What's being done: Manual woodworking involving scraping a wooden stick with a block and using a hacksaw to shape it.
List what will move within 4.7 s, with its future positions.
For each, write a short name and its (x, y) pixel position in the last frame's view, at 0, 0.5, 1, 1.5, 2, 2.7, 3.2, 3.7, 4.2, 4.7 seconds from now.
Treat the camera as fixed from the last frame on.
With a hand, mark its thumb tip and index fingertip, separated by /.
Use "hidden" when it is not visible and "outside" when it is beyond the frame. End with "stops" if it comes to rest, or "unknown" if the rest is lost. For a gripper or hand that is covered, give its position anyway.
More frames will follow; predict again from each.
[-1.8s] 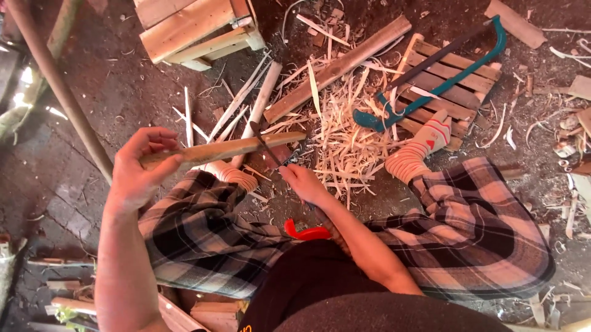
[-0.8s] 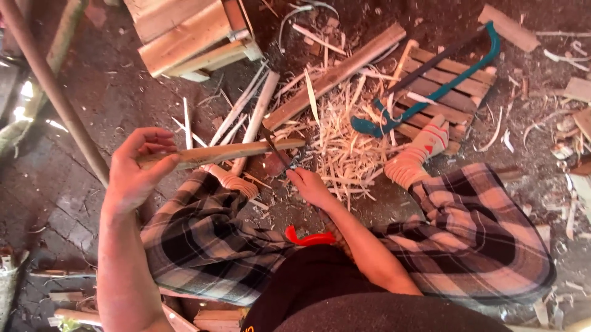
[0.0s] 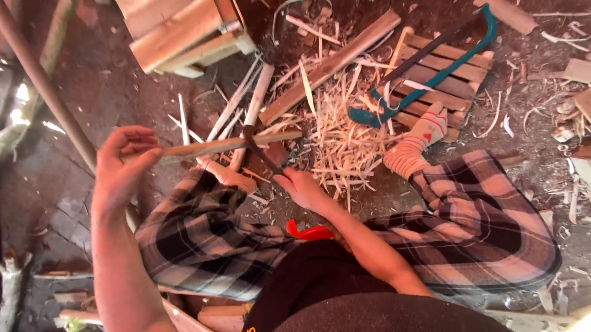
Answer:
flat wooden stick: (215, 147) (218, 152) (220, 158) (219, 154) (218, 154) (216, 153) (214, 154) (212, 146) (238, 138) (204, 146)
curved knife with long handle: (284, 177) (272, 191) (284, 185) (289, 175) (288, 178) (301, 174) (298, 176) (306, 172) (294, 168) (297, 169)
left hand: (157, 155)/(151, 132) (166, 165)/(159, 138) (178, 177)/(168, 147) (172, 172)/(165, 143) (171, 171)/(164, 140) (166, 170)/(157, 135) (162, 168)/(150, 136) (145, 138)/(123, 116) (173, 108)/(179, 117) (74, 143)/(89, 146)
right hand: (278, 179)/(280, 185) (268, 194)/(271, 201) (276, 181)/(277, 189) (284, 173)/(287, 184) (279, 175)/(280, 183) (292, 171)/(295, 178) (290, 173)/(296, 185) (297, 167)/(305, 180) (285, 165)/(290, 177) (290, 168)/(288, 174)

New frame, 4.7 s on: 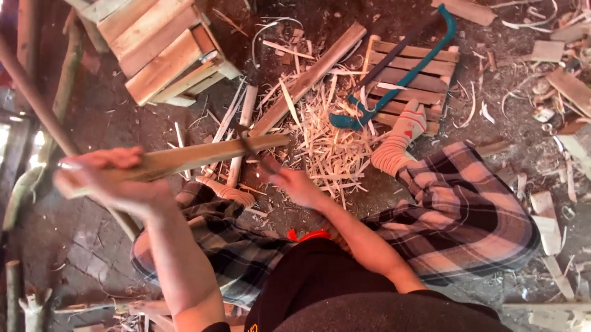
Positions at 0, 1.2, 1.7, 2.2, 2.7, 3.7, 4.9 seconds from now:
flat wooden stick: (180, 159) (164, 183) (163, 184) (157, 184) (153, 183) (192, 172) (191, 182)
curved knife with long handle: (281, 177) (296, 184) (295, 182) (289, 186) (257, 203) (312, 190) (267, 200)
left hand: (64, 164)/(78, 167) (60, 213)/(83, 208) (77, 206)/(91, 210) (66, 205)/(77, 205) (69, 196)/(82, 200) (147, 155)/(150, 157) (89, 215)/(124, 201)
right hand: (273, 176)/(273, 184) (279, 173)/(283, 182) (278, 171)/(279, 180) (273, 177)/(274, 185) (253, 209)/(255, 212) (294, 165)/(294, 176) (260, 199)/(262, 207)

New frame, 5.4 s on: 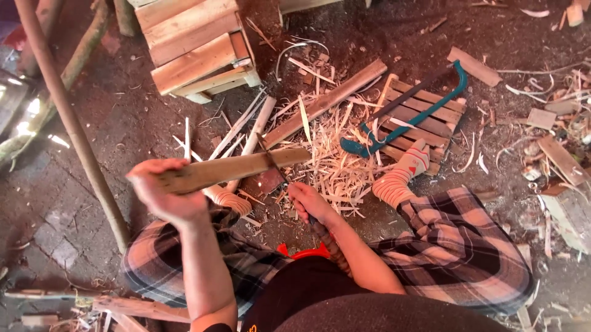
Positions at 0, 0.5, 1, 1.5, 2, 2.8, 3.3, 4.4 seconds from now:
flat wooden stick: (229, 168) (230, 163) (221, 166) (232, 160) (244, 157) (240, 156) (241, 154) (236, 160)
curved knife with long handle: (296, 196) (287, 196) (299, 196) (319, 194) (315, 195) (313, 196) (291, 196) (301, 197)
left hand: (129, 176)/(159, 172) (144, 161)/(169, 162) (115, 174)/(146, 170) (166, 156)/(184, 146) (173, 166)/(207, 149) (160, 157)/(187, 143) (159, 156)/(183, 146) (158, 159)/(169, 152)
right hand: (292, 187)/(291, 198) (279, 192)/(279, 199) (286, 187)/(284, 191) (307, 172)/(307, 184) (301, 175)/(301, 182) (298, 178)/(297, 188) (282, 190)/(280, 194) (292, 183)/(292, 194)

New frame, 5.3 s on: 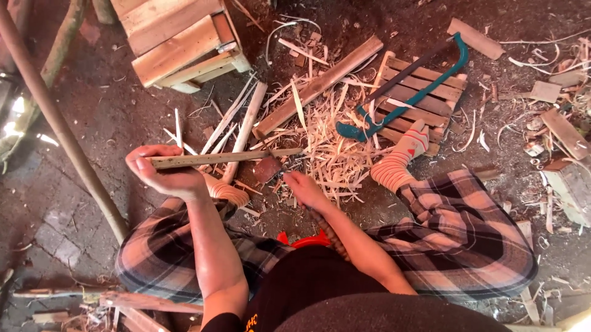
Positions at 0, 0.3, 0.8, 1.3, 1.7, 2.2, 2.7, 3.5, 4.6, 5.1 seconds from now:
flat wooden stick: (223, 158) (226, 156) (223, 154) (223, 154) (219, 154) (218, 156) (220, 156) (175, 174) (198, 158) (200, 164)
curved knife with long handle: (296, 186) (299, 185) (289, 184) (308, 183) (297, 183) (309, 185) (301, 193) (314, 192) (287, 203) (272, 212)
left hand: (134, 160)/(149, 154) (135, 158)/(151, 154) (132, 157)/(149, 154) (125, 160)/(144, 157) (123, 159)/(142, 157) (121, 161)/(140, 158) (196, 137)/(198, 141) (116, 171)/(133, 169) (170, 156)/(175, 141) (160, 162)/(171, 149)
right hand: (285, 175)/(287, 184) (289, 176)/(291, 183) (277, 181)/(282, 188) (294, 172)/(299, 183) (283, 180)/(291, 188) (293, 174)/(300, 183) (288, 177)/(288, 185) (308, 166)/(307, 174) (291, 179)/(291, 182) (280, 192)/(281, 197)

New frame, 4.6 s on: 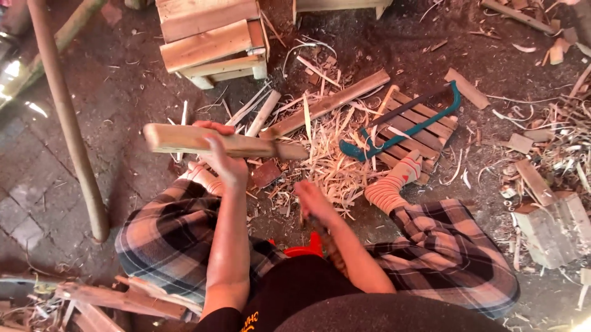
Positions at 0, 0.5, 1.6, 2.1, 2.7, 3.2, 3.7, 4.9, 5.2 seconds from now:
flat wooden stick: (226, 144) (226, 150) (229, 149) (249, 160) (255, 152) (236, 132) (246, 132) (246, 137) (252, 143)
curved knife with long handle: (307, 196) (296, 199) (321, 210) (332, 192) (323, 184) stops
left hand: (203, 136)/(206, 125) (192, 140)/(201, 132) (233, 131)/(224, 125) (254, 150)/(245, 125) (272, 151)/(274, 141) (227, 109)/(230, 108) (232, 100)/(241, 105) (240, 120)/(237, 127) (236, 121)/(235, 115)
right hand: (297, 184)/(295, 188) (287, 194)/(286, 199) (308, 184)/(309, 194) (324, 172)/(333, 163) (271, 185)/(273, 178) (274, 179)/(270, 170) (286, 141)/(284, 128) (265, 167)/(246, 116) (278, 150)/(268, 139)

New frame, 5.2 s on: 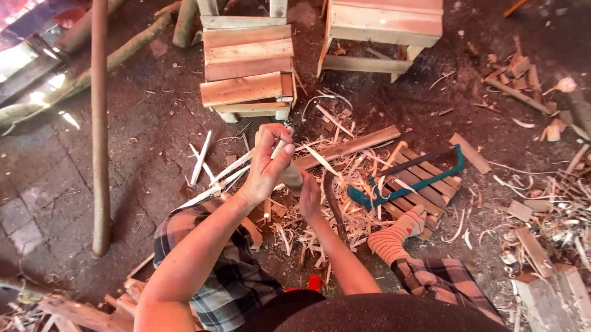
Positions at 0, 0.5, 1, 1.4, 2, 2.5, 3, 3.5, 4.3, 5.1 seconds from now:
flat wooden stick: (290, 169) (292, 172) (288, 175) (284, 172) (284, 167) (281, 171) (282, 175) (277, 176) (273, 173) (263, 179)
left hand: (293, 147)/(289, 143) (293, 152)/(293, 141) (282, 150)/(293, 139) (275, 152)/(283, 146) (282, 140)/(281, 128) (282, 147)/(281, 133) (278, 153)/(283, 141) (277, 153)/(283, 144) (267, 142)/(278, 132) (254, 143)/(262, 134)
right hand: (307, 179)/(296, 169) (310, 181)/(295, 171) (304, 184)/(288, 169) (303, 182)/(289, 169) (307, 181)/(283, 147) (292, 195)/(282, 161) (291, 199)/(282, 168) (286, 201)/(280, 171) (283, 196)/(286, 170) (278, 189)/(271, 170)

